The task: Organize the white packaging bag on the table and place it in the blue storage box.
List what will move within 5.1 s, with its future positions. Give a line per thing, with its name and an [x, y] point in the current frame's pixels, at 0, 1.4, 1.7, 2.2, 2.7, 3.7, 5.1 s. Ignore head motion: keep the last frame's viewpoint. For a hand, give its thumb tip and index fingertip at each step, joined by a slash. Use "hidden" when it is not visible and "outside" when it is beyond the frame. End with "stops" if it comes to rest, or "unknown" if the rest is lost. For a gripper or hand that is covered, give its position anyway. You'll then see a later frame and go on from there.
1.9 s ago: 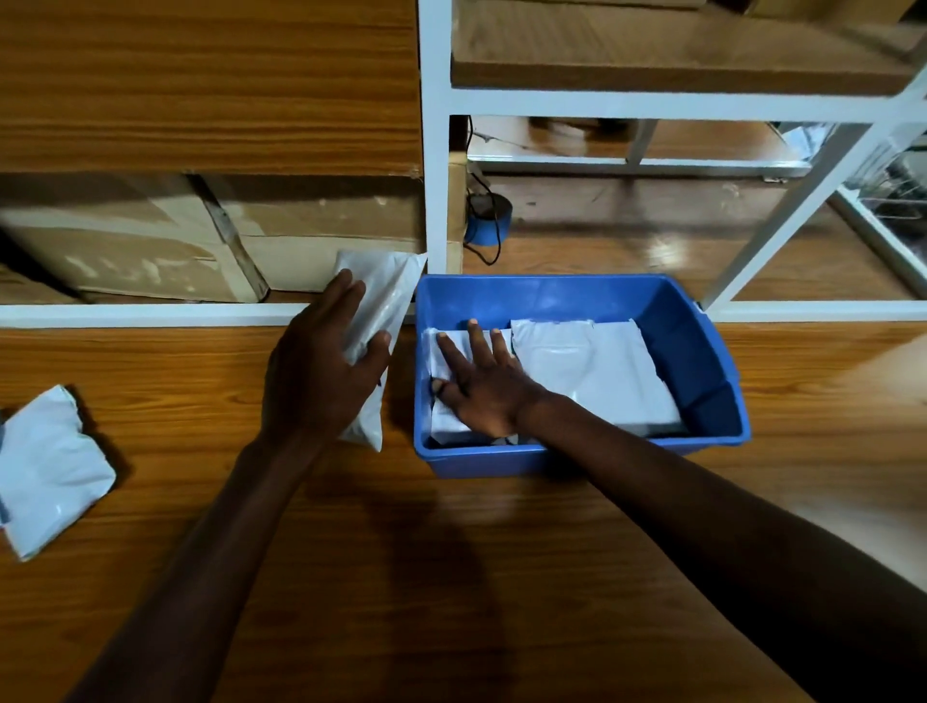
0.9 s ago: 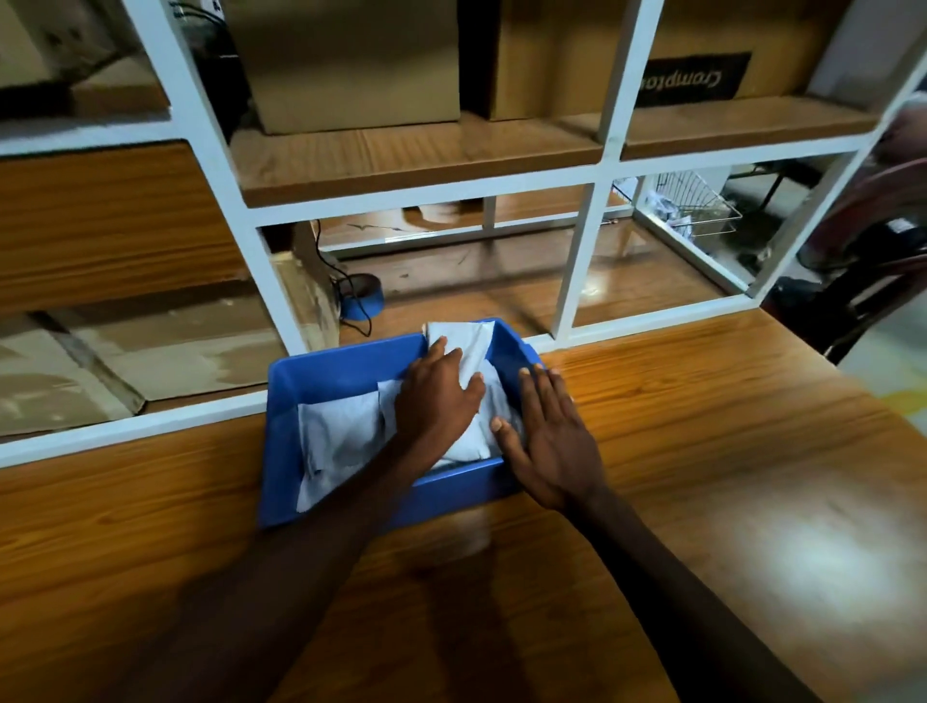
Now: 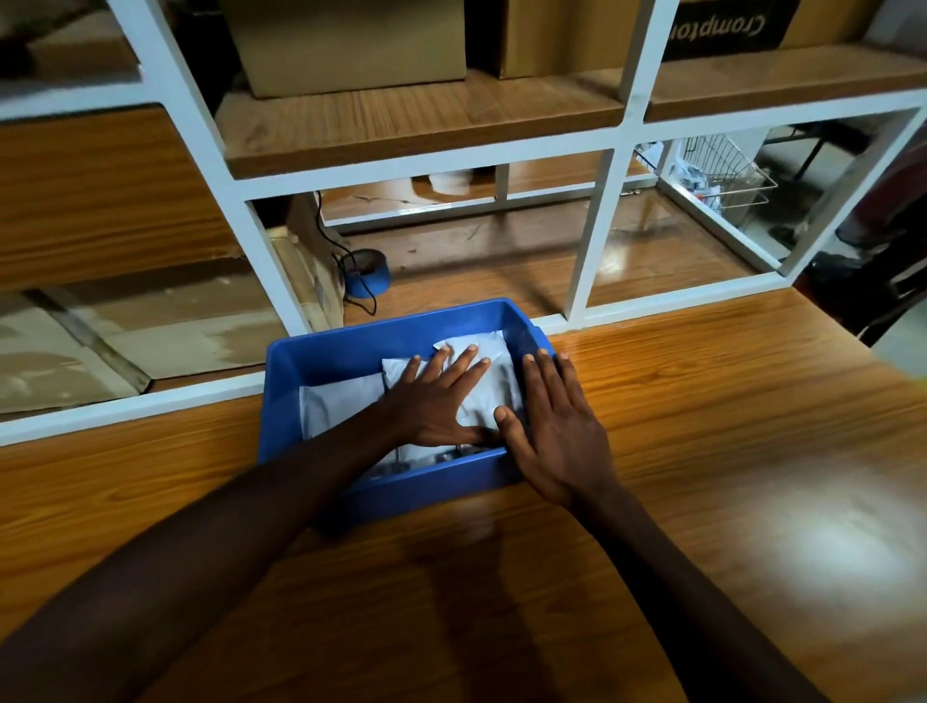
white packaging bag: hidden outside outside outside outside [172, 475] [197, 403]
white packaging bag: hidden outside outside outside outside [294, 426] [310, 426]
left hand: [498, 436]/[487, 359] outside outside outside outside [210, 482]/[196, 424] [229, 407]/[216, 360]
right hand: [503, 405]/[532, 356] outside outside outside outside [267, 440]/[277, 367] [302, 415]/[333, 357]

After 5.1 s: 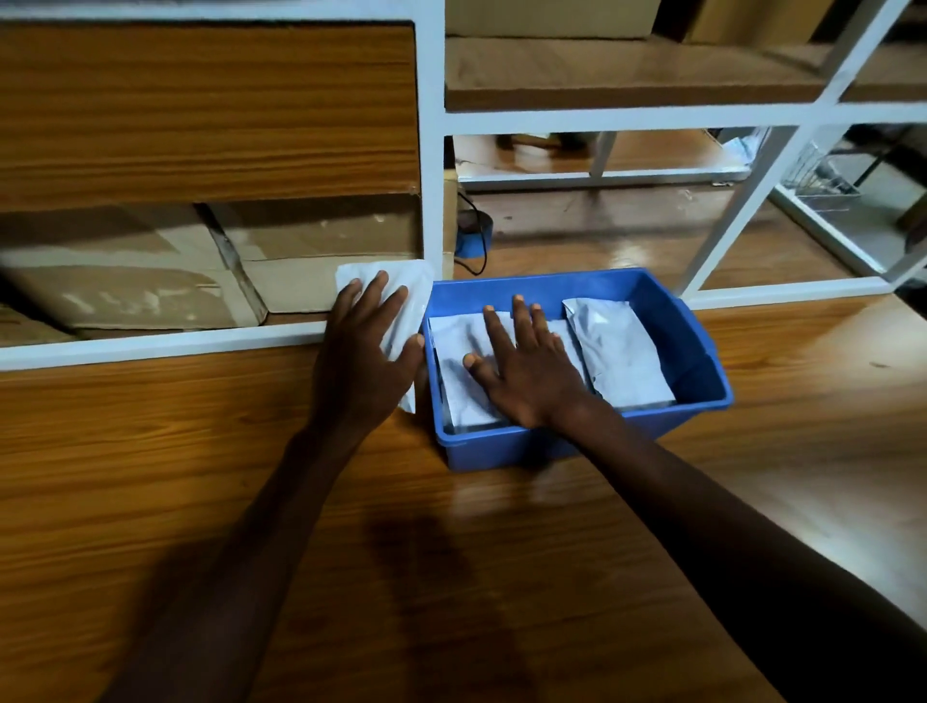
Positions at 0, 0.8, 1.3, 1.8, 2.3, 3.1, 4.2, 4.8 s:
white packaging bag: [381, 330] [550, 345] [553, 359] [559, 354] stops
left hand: [414, 337]/[398, 291] [590, 347]/[573, 316] [600, 402]/[569, 326] [590, 375]/[557, 305] [275, 556]/[257, 512] outside outside outside
right hand: [468, 354]/[490, 304] [653, 365]/[710, 335] [652, 361]/[704, 329] [660, 361]/[693, 315] [344, 523]/[370, 467] outside outside outside

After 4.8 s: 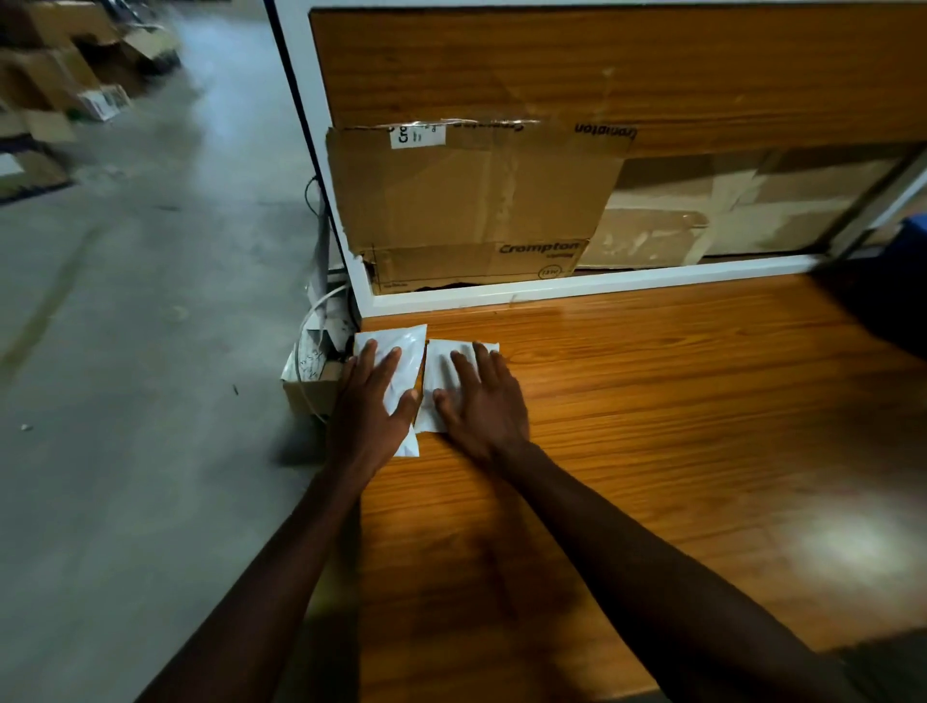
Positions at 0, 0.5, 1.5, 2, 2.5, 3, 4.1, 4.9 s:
blue plastic storage box: [910, 261] [910, 261] [910, 261] [910, 261] [910, 261] [910, 261] [910, 261] outside
white packaging bag: [388, 386] [386, 395] [852, 399] outside outside outside outside outside
white packaging bag: [459, 381] [477, 393] [917, 397] outside outside outside outside outside
left hand: [412, 391]/[395, 349] [409, 403]/[392, 358] [872, 411]/[855, 361] outside outside outside outside outside
right hand: [438, 387]/[456, 349] [436, 413]/[456, 366] outside/[920, 383] outside outside outside outside outside

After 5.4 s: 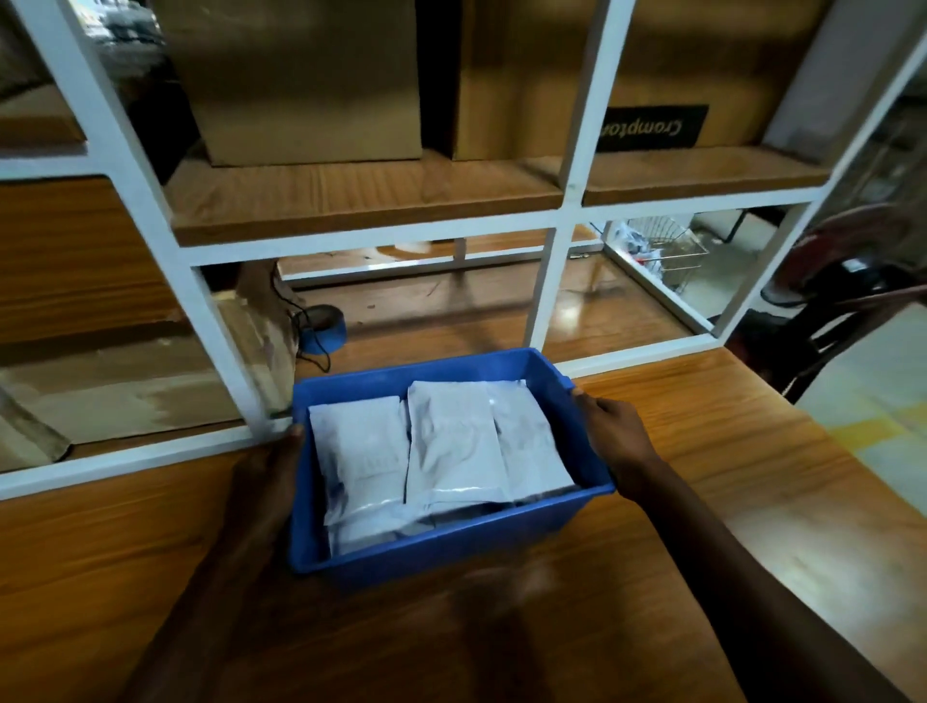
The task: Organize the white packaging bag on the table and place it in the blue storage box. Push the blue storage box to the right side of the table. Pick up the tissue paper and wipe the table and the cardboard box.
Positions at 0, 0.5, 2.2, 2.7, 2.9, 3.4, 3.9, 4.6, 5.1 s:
blue plastic storage box: [446, 464] [700, 405] [847, 377] hidden hidden hidden hidden hidden hidden
left hand: [299, 421]/[309, 443] [584, 370]/[590, 395] [625, 466]/[598, 461] unknown
right hand: [578, 388]/[575, 428] [793, 342]/[783, 375] [700, 430]/[686, 410] unknown

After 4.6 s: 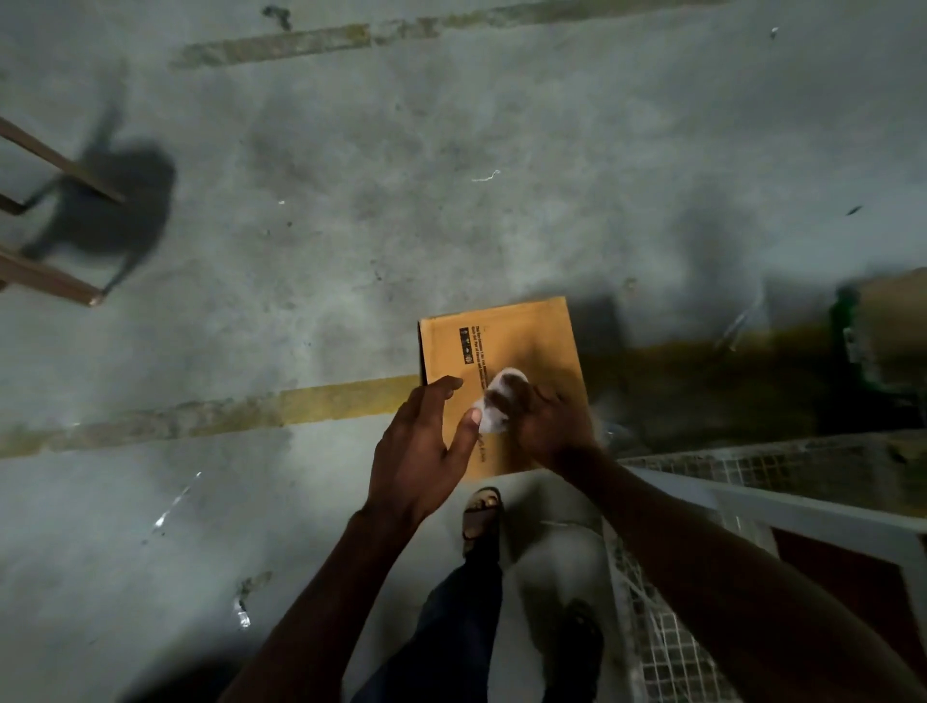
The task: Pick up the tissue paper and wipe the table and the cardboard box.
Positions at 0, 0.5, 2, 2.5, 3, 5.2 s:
white tissue paper: [503, 400] [909, 566] outside outside outside hidden
left hand: [474, 412]/[458, 379] [689, 514]/[672, 459] outside outside outside outside
right hand: [510, 422]/[503, 392] outside outside outside outside unknown

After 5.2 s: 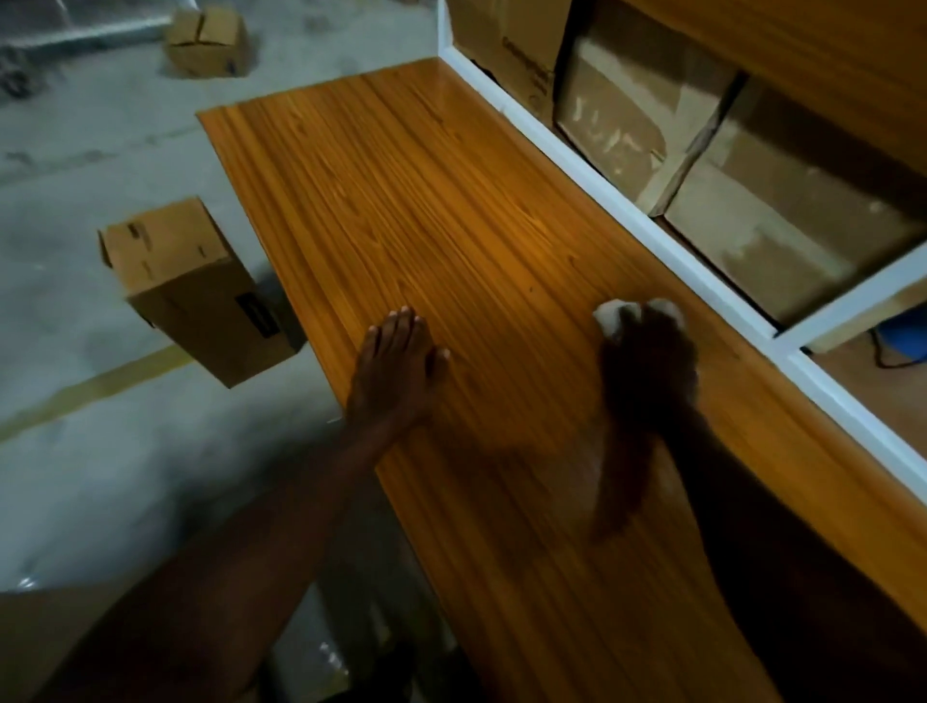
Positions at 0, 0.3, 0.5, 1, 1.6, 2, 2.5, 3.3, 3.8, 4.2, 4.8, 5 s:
white tissue paper: hidden [430, 519] [515, 516] [803, 434] outside outside outside outside outside outside outside outside
left hand: [444, 352]/[419, 319] [443, 355]/[420, 328] [476, 416]/[454, 379] [556, 498]/[516, 450] [593, 568]/[555, 507] outside outside outside outside outside outside outside

